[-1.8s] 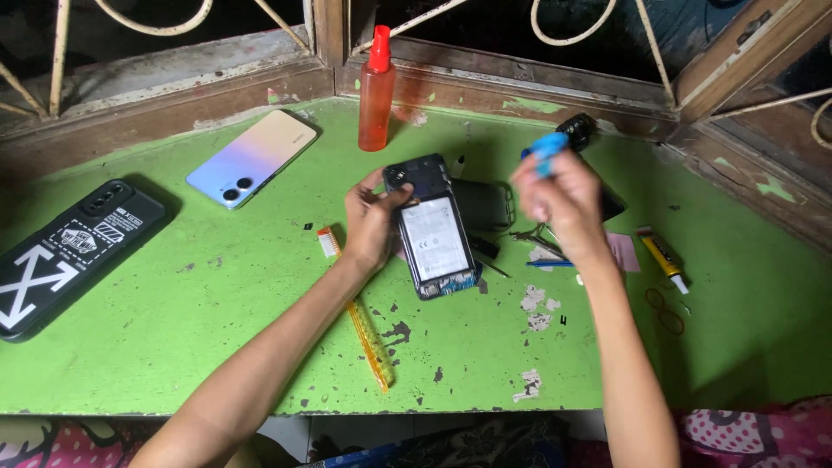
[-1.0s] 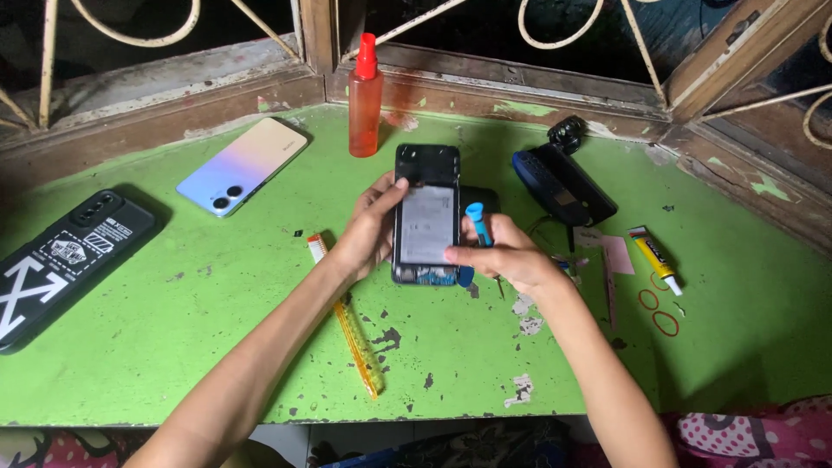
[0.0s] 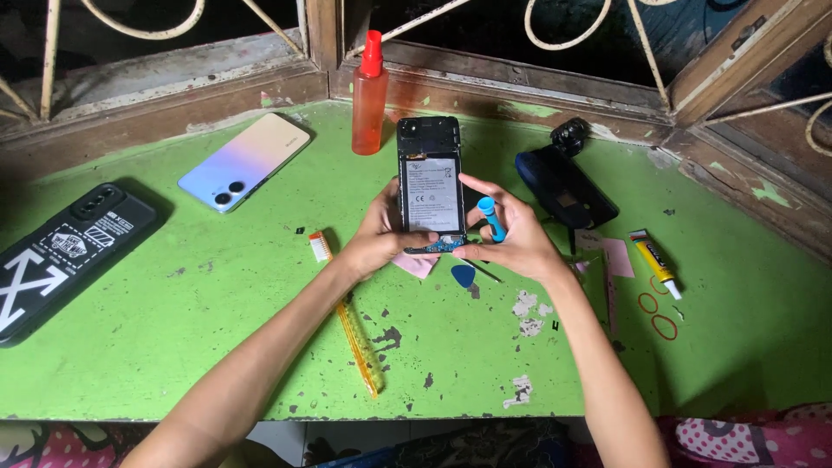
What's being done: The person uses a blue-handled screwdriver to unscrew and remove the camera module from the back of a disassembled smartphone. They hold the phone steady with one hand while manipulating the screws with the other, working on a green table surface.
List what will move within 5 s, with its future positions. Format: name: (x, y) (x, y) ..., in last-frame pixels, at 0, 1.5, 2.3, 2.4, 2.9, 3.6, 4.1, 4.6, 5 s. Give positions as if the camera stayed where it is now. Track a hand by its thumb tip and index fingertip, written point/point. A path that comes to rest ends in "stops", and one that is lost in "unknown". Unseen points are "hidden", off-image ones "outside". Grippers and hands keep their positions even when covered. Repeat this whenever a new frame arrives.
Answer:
disassembled black smartphone: (432, 186) (399, 162) (412, 176) (412, 175) (415, 176) (415, 186) (429, 196) (427, 195) (406, 181)
blue-handled screwdriver: (495, 227) (465, 251) (404, 306) (402, 306) (397, 305) (565, 194) (534, 201) (527, 211) (522, 196)
left hand: (435, 238)/(426, 184) (410, 199)/(393, 159) (423, 219)/(407, 172) (420, 219)/(407, 172) (423, 224)/(412, 174) (429, 185)/(421, 187) (433, 205)/(429, 204) (435, 204)/(431, 203) (418, 179)/(413, 184)
right hand: (460, 257)/(468, 179) (460, 265)/(449, 253) (397, 310)/(389, 305) (394, 309)/(386, 305) (392, 310)/(387, 305) (572, 189)/(588, 179) (538, 207)/(559, 203) (531, 217)/(553, 212) (529, 191)/(540, 183)

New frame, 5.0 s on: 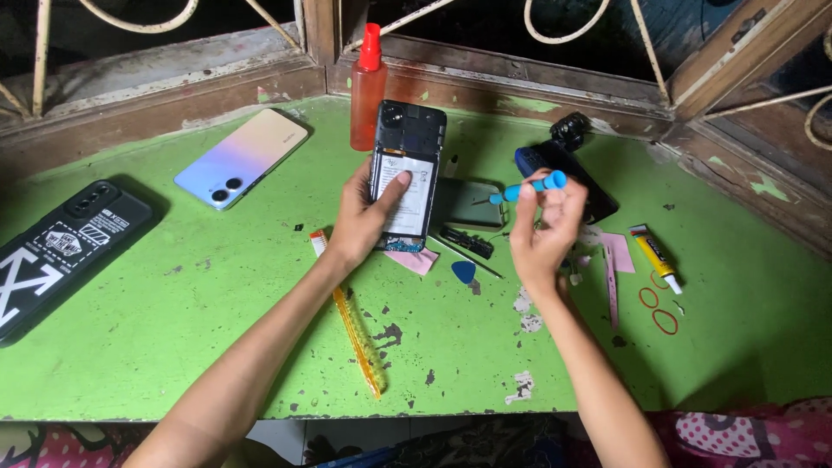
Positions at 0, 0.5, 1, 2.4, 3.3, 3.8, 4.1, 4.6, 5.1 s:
disassembled black smartphone: (406, 177) (411, 185) (412, 186) (423, 193) stops
blue-handled screwdriver: (523, 191) (511, 190) (510, 190) (517, 199) (500, 200) (496, 207) (491, 211) (490, 219) (547, 215)
left hand: (417, 175)/(412, 180) (424, 185)/(417, 188) (424, 189)/(416, 190) (428, 198)/(423, 200) (431, 205)/(426, 202) (434, 202)/(429, 199) (431, 198)/(428, 196) (427, 202)/(419, 201) (428, 203)/(425, 204)
right hand: (529, 186)/(541, 179) (528, 184)/(533, 184) (524, 183)/(529, 186) (539, 205)/(554, 200) (514, 204)/(530, 204) (504, 212)/(523, 210) (498, 220)/(519, 218) (489, 228)/(514, 225) (562, 224)/(580, 215)

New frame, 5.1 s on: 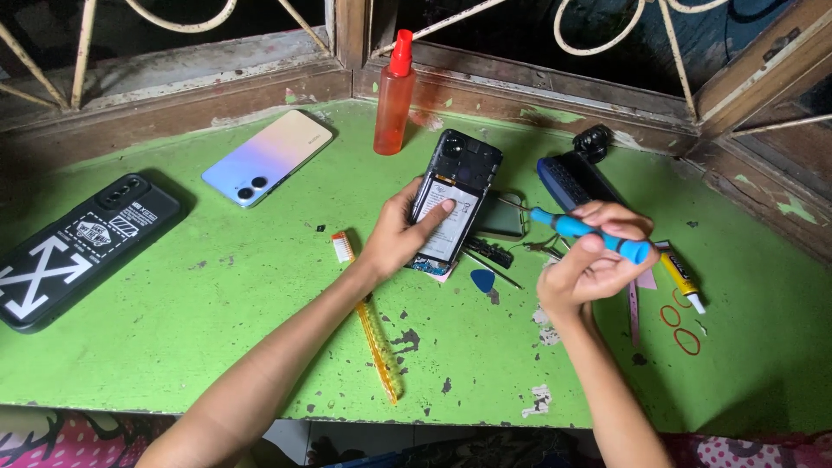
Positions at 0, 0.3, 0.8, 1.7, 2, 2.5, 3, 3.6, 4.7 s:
blue-handled screwdriver: (575, 229) (563, 213) (468, 212) (504, 136) (492, 132) (480, 141) (474, 143) (459, 157) (462, 158)
left hand: (452, 211)/(449, 212) (450, 209)/(443, 212) (460, 219)/(459, 214) (443, 210)/(436, 200) (440, 216)/(432, 198) (458, 220)/(448, 201) stops
right hand: (590, 239)/(609, 230) (550, 211)/(548, 201) (468, 222)/(462, 189) (506, 119)/(512, 102) (495, 111)/(502, 106) (476, 127)/(488, 120) (470, 130)/(479, 115) (466, 165)/(460, 143) (465, 172)/(444, 148)

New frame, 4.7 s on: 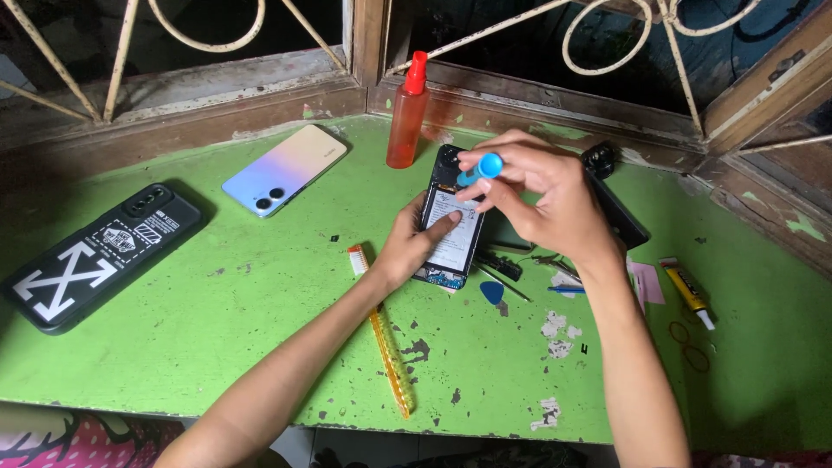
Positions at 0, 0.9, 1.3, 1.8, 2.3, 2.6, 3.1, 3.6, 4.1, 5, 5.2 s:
disassembled black smartphone: (454, 217) (452, 220) (454, 220) (453, 220) (454, 221) (455, 224) (455, 223) (454, 224) (450, 215) (455, 238) (456, 239)
blue-handled screwdriver: (476, 173) (478, 190) (479, 194) (477, 189) (481, 184) (478, 182) (470, 179) (475, 185) (601, 161) (536, 216) (550, 211)
left hand: (466, 216)/(460, 210) (465, 215)/(459, 210) (464, 214)/(459, 208) (464, 210)/(458, 206) (470, 220)/(463, 216) (471, 224)/(462, 220) (471, 219)/(462, 216) (470, 217)/(462, 213) (449, 205)/(451, 197) stops
right hand: (479, 186)/(459, 163) (484, 203)/(468, 190) (477, 214)/(466, 179) (482, 205)/(464, 188) (472, 200)/(459, 186) (466, 200)/(486, 182) (471, 191)/(465, 177) (464, 195)/(469, 187) (624, 137)/(630, 146) (547, 203)/(548, 204) (569, 198)/(569, 199)

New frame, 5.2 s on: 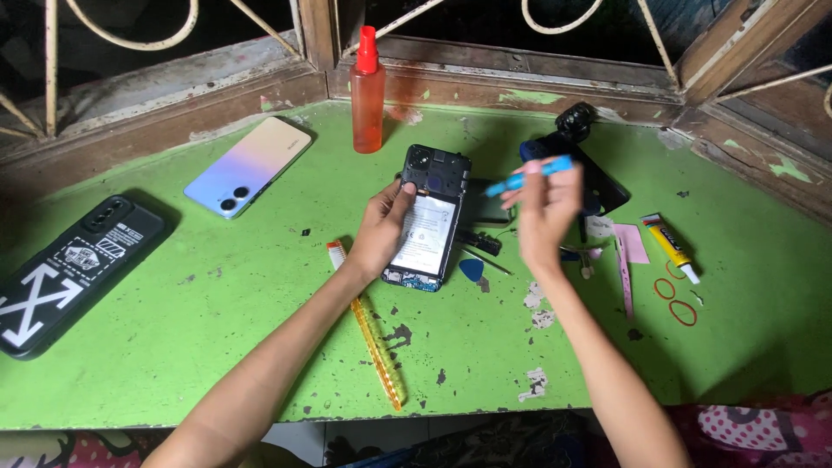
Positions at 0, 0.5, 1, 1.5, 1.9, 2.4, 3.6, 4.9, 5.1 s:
blue-handled screwdriver: (521, 179) (465, 185) (463, 194) (447, 193) (436, 189) (431, 208) (441, 205) (423, 204) (424, 210)
left hand: (417, 186)/(434, 204) (416, 200)/(427, 220) (418, 200)/(431, 218) (418, 199)/(431, 220) (419, 202)/(433, 220) stops
right hand: (538, 164)/(540, 164) (473, 179)/(485, 176) (468, 188)/(480, 187) (443, 185)/(457, 185) (448, 198)/(431, 171) (424, 221)/(437, 185) (444, 217)/(452, 201) (429, 214)/(422, 194) (425, 219)/(424, 210)

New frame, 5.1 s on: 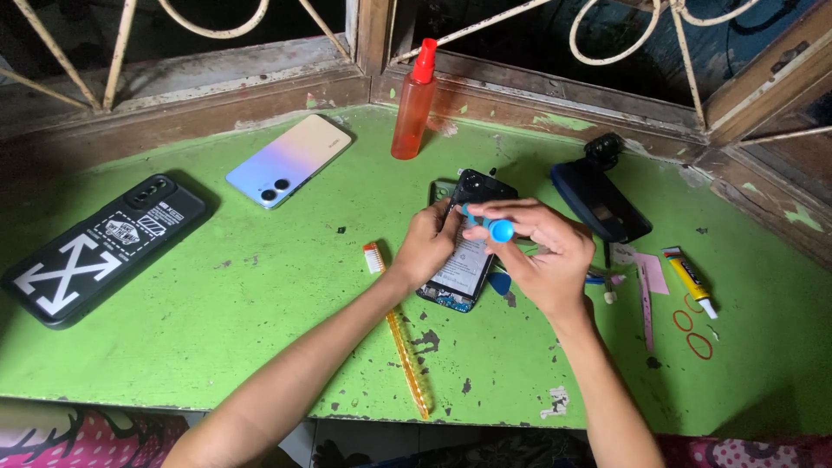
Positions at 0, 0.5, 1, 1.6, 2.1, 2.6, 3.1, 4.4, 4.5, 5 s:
blue-handled screwdriver: (482, 221) (505, 203) (576, 186) (548, 198) (579, 199) (563, 202) (541, 208) (502, 208) (500, 205) (467, 170)
left hand: (462, 217)/(469, 236) (464, 216)/(471, 238) (459, 209)/(468, 233) (468, 211)/(467, 239) (467, 213)/(464, 240) (470, 216)/(468, 244) (470, 216)/(469, 244) (471, 214)/(471, 241) (469, 216)/(470, 241) (455, 200)/(463, 222)
right hand: (482, 230)/(483, 221) (514, 212)/(517, 184) (603, 176)/(607, 172) (562, 183)/(567, 180) (607, 200)/(614, 194) (585, 205)/(598, 199) (558, 207)/(574, 202) (491, 218)/(509, 190) (504, 216)/(501, 192) (453, 179)/(442, 169)

